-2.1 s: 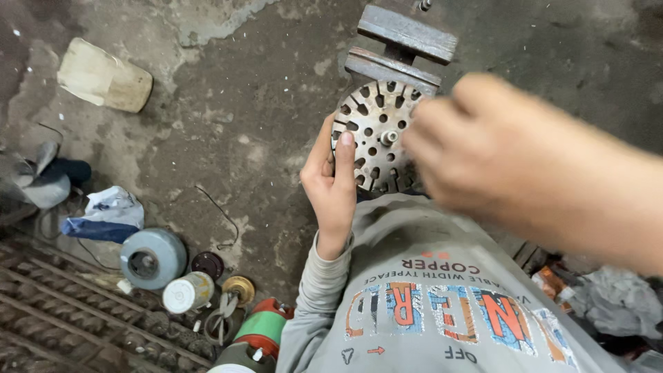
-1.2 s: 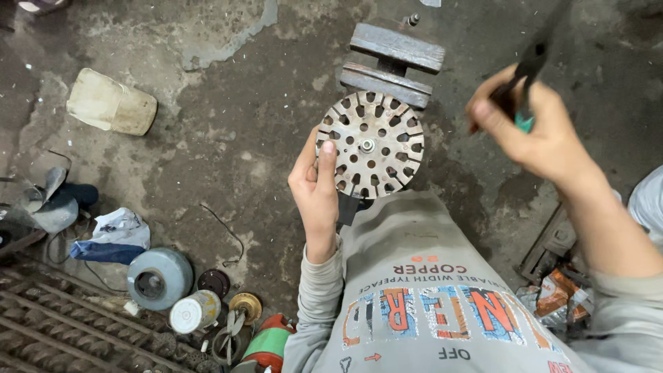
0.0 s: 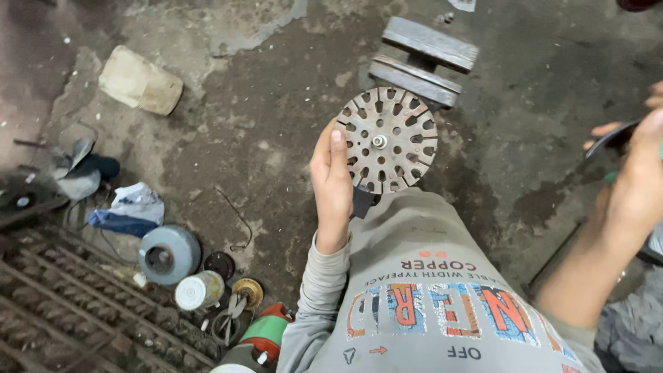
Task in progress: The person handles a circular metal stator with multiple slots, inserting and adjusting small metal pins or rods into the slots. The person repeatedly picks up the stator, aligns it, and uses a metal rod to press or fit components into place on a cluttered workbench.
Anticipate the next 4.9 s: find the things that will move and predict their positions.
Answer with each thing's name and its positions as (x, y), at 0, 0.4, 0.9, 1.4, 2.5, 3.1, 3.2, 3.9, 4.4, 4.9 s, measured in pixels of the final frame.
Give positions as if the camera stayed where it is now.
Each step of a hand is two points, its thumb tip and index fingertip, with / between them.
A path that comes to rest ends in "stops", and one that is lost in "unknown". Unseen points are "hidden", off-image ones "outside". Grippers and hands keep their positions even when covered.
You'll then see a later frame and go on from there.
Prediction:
bare slotted steel stator with shaft: (385, 140) (353, 162) (409, 316) outside outside outside outside outside outside outside
long-nose pliers with teal handles: (627, 140) (560, 99) (440, 235) outside outside outside outside outside outside outside
left hand: (335, 133)/(345, 115) (307, 167)/(322, 152) (399, 341)/(397, 306) outside outside outside outside outside outside outside
right hand: (654, 119)/(641, 110) (543, 101)/(543, 108) (468, 277)/(443, 252) outside outside outside outside outside outside outside

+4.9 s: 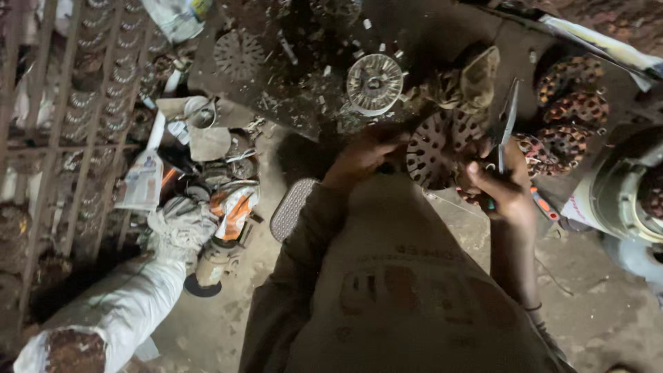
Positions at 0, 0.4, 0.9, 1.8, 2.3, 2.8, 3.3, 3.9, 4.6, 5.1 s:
bare slotted steel stator with shaft: (443, 149) (459, 140) (472, 97) (455, 90) (451, 84) stops
long-nose pliers with teal handles: (502, 140) (547, 146) (521, 71) (506, 91) (471, 139) (437, 139) (403, 128) (526, 99) (421, 117) (400, 119)
small grey slotted stator with shaft: (238, 55) (238, 55) (238, 55) (238, 55) (234, 30) (279, 122) (361, 132) (489, 111) (490, 102) (490, 102)
rusty stator with white slot inserts: (290, 55) (290, 55) (290, 55) (290, 55) (290, 55) (290, 55) (290, 55) (290, 55) (300, 64) (349, 73)
left hand: (399, 151)/(407, 137) (402, 115)/(404, 122) (126, 168)/(83, 167) (234, 47)/(232, 36) outside (267, 80)/(261, 78) (342, 118)/(345, 112) (273, 66)/(276, 60) (289, 61)/(288, 52) (317, 57)/(319, 53)
right hand: (470, 165)/(485, 155) (508, 184)/(520, 167) (493, 81)/(504, 75) (486, 78)/(493, 75) (440, 120)/(444, 116) (418, 106)/(421, 114) (372, 105)/(387, 91) (500, 66)/(520, 57) (405, 95)/(417, 93) (418, 85)/(424, 83)

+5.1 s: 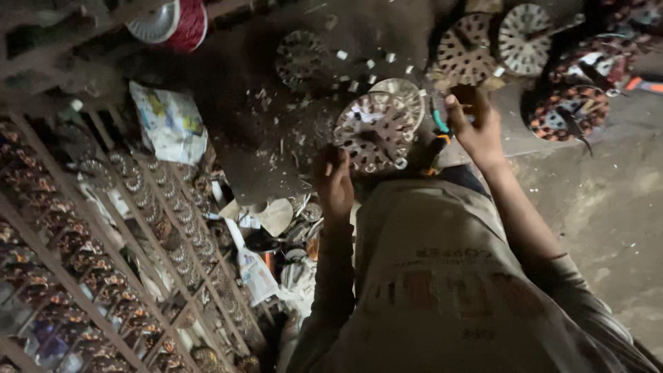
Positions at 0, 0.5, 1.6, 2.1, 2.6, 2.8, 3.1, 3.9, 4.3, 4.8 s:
rusty stator with white slot inserts: (373, 133) (622, 174) outside outside outside outside outside outside outside outside
left hand: (344, 156)/(343, 150) (604, 189)/(607, 161) outside outside outside outside outside outside outside outside
right hand: (450, 103)/(454, 93) outside outside outside outside outside outside outside outside outside

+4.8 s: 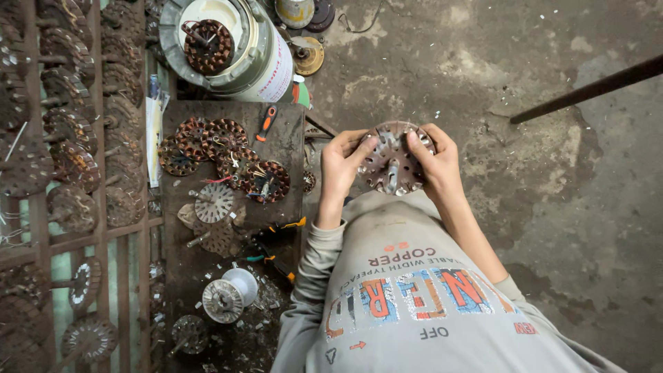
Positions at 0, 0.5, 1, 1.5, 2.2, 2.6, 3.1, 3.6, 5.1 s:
rusty stator with white slot inserts: (395, 157) (395, 154) (393, 154) (396, 150) (408, 156) (401, 160) (407, 161) (407, 157) (409, 162)
left hand: (372, 139)/(373, 131) (365, 149)/(364, 133) (363, 140)/(361, 128) (365, 142)/(365, 124) (379, 154)/(377, 134) (367, 155)/(368, 141) (364, 157)/(375, 150) (371, 155)/(376, 150) (384, 138)/(388, 126)
right hand: (412, 134)/(411, 139) (423, 135)/(414, 130) (416, 129)/(408, 125) (427, 130)/(416, 130) (428, 125)/(423, 127) (426, 132)/(423, 122) (431, 124)/(421, 126) (436, 123)/(427, 124) (429, 128)/(430, 147)

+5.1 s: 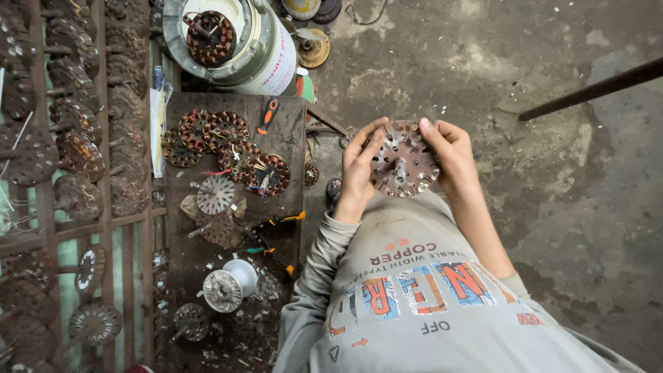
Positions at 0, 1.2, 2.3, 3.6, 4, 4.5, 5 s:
rusty stator with white slot inserts: (404, 159) (387, 161) (374, 160) (379, 156) (379, 157) (377, 151) (375, 150)
left hand: (379, 134)/(384, 122) (358, 137)/(368, 126) (340, 136)/(351, 122) (347, 136)/(350, 124) (347, 135)/(353, 123) (343, 131)/(349, 119) (339, 130)/(349, 117)
right hand: (424, 124)/(425, 144) (414, 130)/(416, 135) (404, 138)/(410, 127) (403, 130)/(400, 122) (409, 132)/(408, 140) (412, 143)/(408, 133) (416, 134)/(413, 130)

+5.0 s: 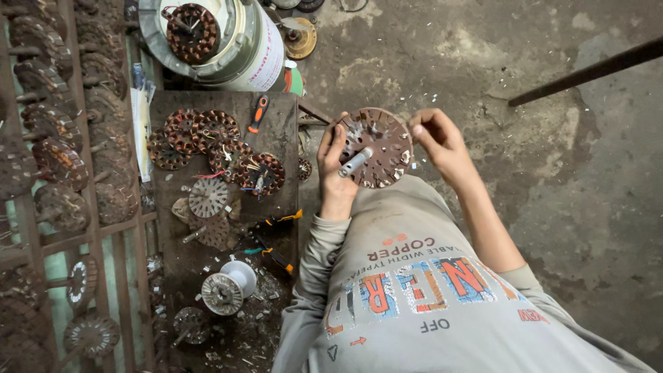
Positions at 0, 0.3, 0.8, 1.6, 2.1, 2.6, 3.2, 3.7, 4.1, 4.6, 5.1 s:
rusty stator with white slot inserts: (375, 148) (371, 148) (369, 151) (370, 149) (365, 148) (335, 146) (380, 110) (491, 43) outside outside outside
left hand: (337, 129)/(346, 115) (331, 131)/(339, 117) (330, 134)/(337, 119) (332, 132)/(340, 117) (325, 137)/(327, 123) (300, 128)/(306, 116) (347, 92)/(353, 80) (454, 12)/(463, 4) outside outside outside
right hand: (416, 130)/(413, 126) (411, 123)/(414, 128) (406, 134)/(399, 125) (415, 125)/(429, 116) (402, 156)/(399, 142) (366, 147)/(375, 141) (409, 142)/(423, 119) (530, 66)/(532, 55) outside outside outside

